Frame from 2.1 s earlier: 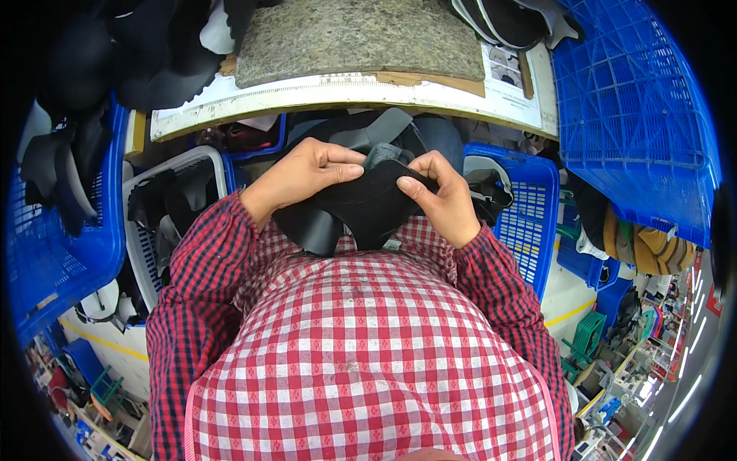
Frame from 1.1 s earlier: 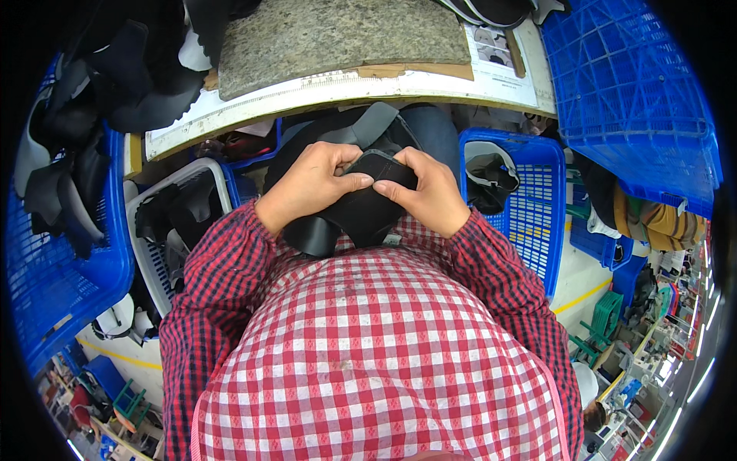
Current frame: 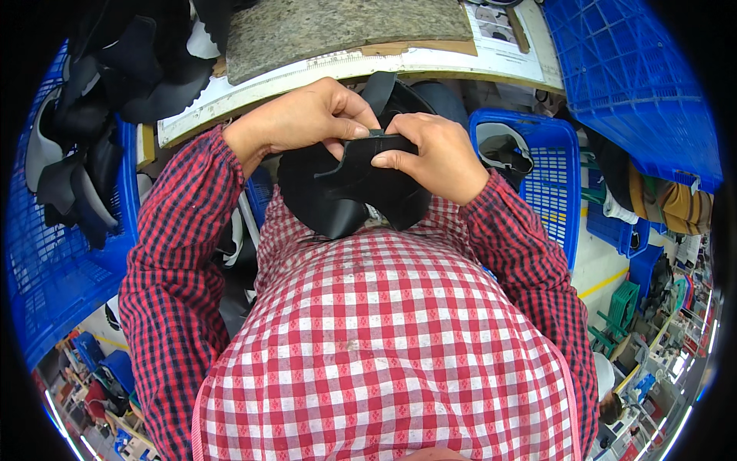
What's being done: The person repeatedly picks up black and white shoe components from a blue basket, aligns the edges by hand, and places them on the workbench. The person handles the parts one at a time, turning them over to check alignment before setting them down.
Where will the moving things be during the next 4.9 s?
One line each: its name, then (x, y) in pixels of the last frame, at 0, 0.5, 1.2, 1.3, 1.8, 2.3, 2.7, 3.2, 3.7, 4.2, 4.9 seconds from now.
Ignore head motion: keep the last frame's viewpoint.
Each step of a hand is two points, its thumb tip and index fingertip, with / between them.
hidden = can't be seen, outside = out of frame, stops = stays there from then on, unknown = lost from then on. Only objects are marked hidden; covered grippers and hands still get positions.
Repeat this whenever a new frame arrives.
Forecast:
black leather shoe upper: (359, 173) (356, 178) (375, 181) (379, 186) outside outside outside (397, 5) outside (356, 8) (374, 13)
left hand: (365, 135)/(375, 137) (364, 146)/(367, 143) (371, 172)/(375, 154) (374, 173)/(366, 158) outside (376, 62)/(400, 25) (331, 77)/(338, 47) (343, 80)/(357, 54) (296, 50)/(295, 22) (311, 77)/(328, 36) (308, 77)/(325, 45)
right hand: (376, 161)/(393, 141) (374, 155)/(382, 141) (383, 179)/(381, 151) (384, 186)/(383, 155) (396, 28)/(397, 21) (432, 52)/(442, 37) (383, 56)/(381, 44) outside (437, 102)/(413, 102) (461, 39)/(426, 60) outside

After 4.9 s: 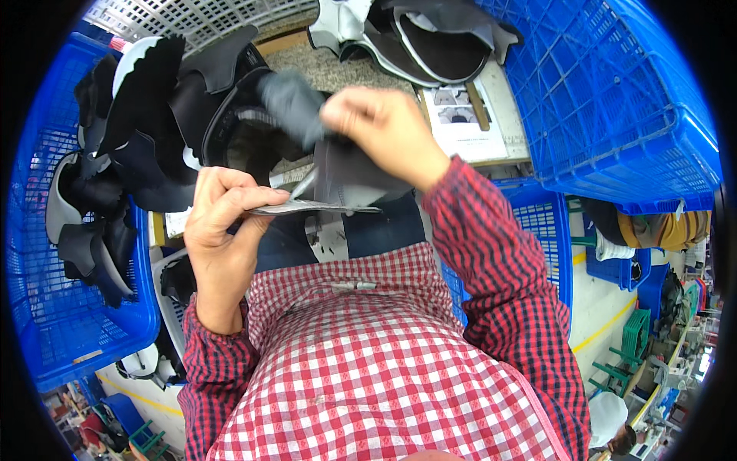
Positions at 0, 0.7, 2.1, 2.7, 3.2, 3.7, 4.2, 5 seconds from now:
black leather shoe upper: (317, 150) (318, 146) (303, 155) (298, 143) (306, 164) (303, 170) (300, 144) (300, 147)
left hand: (272, 214)/(276, 193) (259, 213)/(259, 192) (284, 220)/(290, 196) (290, 218)/(305, 197) (287, 220)/(288, 207) (288, 221)/(291, 204) (288, 205)/(287, 197) (368, 230)/(359, 203)
right hand: (336, 118)/(328, 110) (397, 232)/(393, 249) (344, 187)/(324, 172) (318, 184)/(310, 176) (345, 190)/(331, 180) (367, 219)/(341, 193) (354, 176)/(343, 166) (357, 113)/(343, 111)

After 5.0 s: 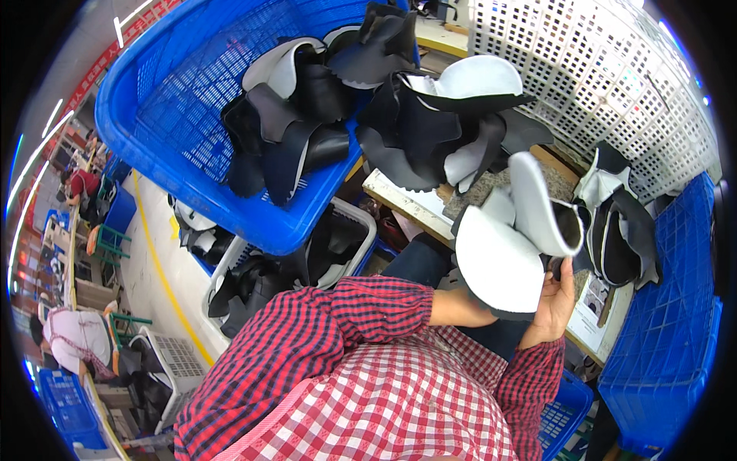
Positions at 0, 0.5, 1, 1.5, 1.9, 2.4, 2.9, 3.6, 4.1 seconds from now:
black leather shoe upper: (518, 242) (535, 236) (541, 232) (529, 233) (536, 226) (534, 227) (552, 259) (524, 271) (516, 304)
left hand: (504, 329)/(507, 306) (528, 279)/(546, 269) (513, 278)/(522, 273) (508, 291)/(516, 291) (506, 287)/(524, 282) (478, 61)/outside (526, 290)/(533, 283) (506, 277)/(509, 267) (424, 196)/(425, 205)
right hand: (568, 260)/(561, 250) (555, 263)/(549, 259) (552, 262)/(546, 258) (552, 261)/(542, 258) (551, 267)/(540, 257) (561, 263)/(552, 262) (548, 278)/(543, 274) (532, 286)/(523, 284) (513, 328)/(516, 318)

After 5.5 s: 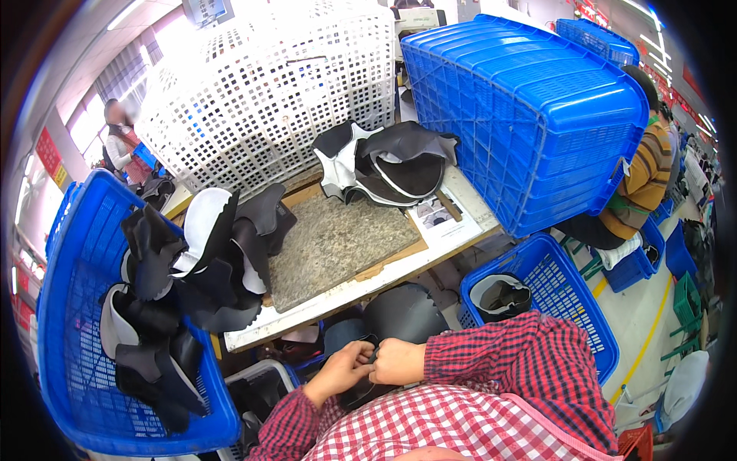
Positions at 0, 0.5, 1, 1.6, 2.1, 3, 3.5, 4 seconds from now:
black leather shoe upper: (391, 334) (389, 337) (387, 341) (387, 340) (385, 339) (363, 371) (376, 367) (376, 366)
left hand: (371, 365)/(371, 353) (375, 361)/(379, 352) (377, 360)/(382, 350) (374, 365)/(382, 351) (377, 359)/(385, 351) (331, 354)/(339, 347) (355, 351)/(361, 347) (358, 351)/(364, 335)
right hand: (384, 377)/(387, 373) (392, 364)/(397, 352) (390, 357)/(397, 353) (388, 359)/(397, 356) (388, 359)/(397, 356) (382, 361)/(394, 358) (380, 362)/(378, 361) (380, 369)/(380, 362)

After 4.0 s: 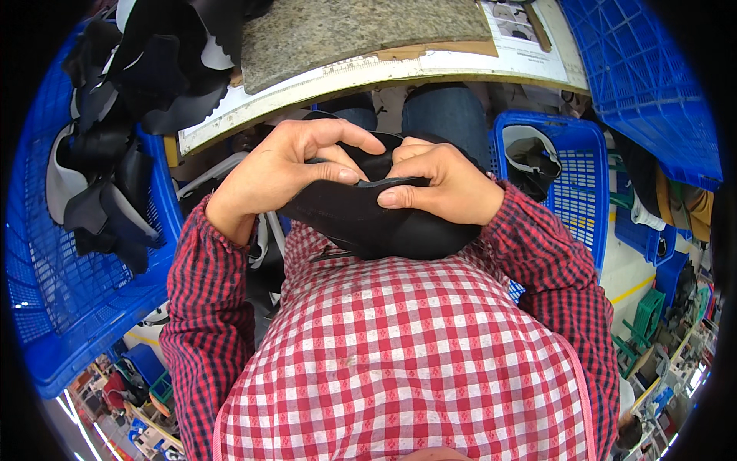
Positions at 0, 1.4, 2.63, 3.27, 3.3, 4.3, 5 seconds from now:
black leather shoe upper: (380, 205) (360, 196) (373, 198) (390, 185) (386, 184) (87, 56) (99, 45)
left hand: (358, 177)/(373, 148) (340, 182)/(332, 183) (375, 167)/(359, 159) (350, 156)/(345, 146) (341, 149)/(336, 142) (69, 98)/(71, 94) (81, 154)/(81, 139)
right hand: (384, 211)/(386, 196) (360, 186)/(379, 167) (364, 111)/(388, 131) (395, 172)/(411, 165) (392, 169)/(410, 164) (657, 375)/(616, 429) unknown

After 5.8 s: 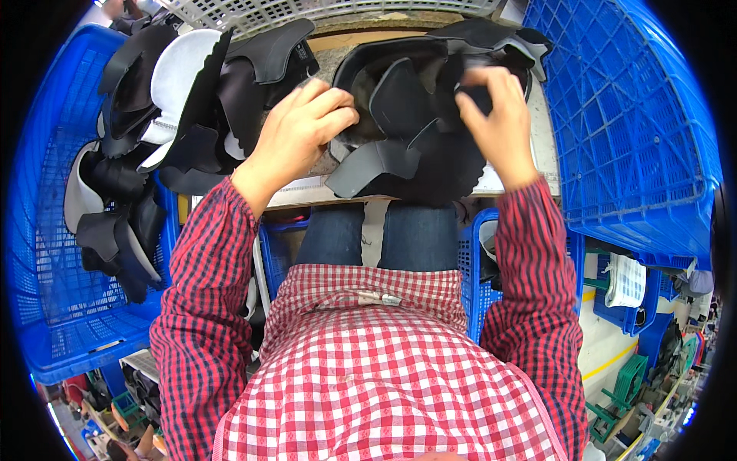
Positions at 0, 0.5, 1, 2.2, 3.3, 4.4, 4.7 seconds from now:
black shoe upper with white lining: (405, 121) (395, 131) (352, 123) (325, 130) (335, 152) (343, 166) (334, 169)
left hand: (323, 128)/(347, 117) (327, 163)/(341, 149) (312, 166)/(306, 147) (292, 196)/(287, 177) (305, 223)/(311, 215) (315, 245)/(337, 220) (318, 243)/(320, 222)
right hand: (465, 102)/(469, 81) (448, 142)/(451, 139) (485, 82)/(488, 32) (420, 208)/(379, 208) (381, 229)/(350, 186) (360, 207)/(356, 200) (360, 215)/(353, 207)

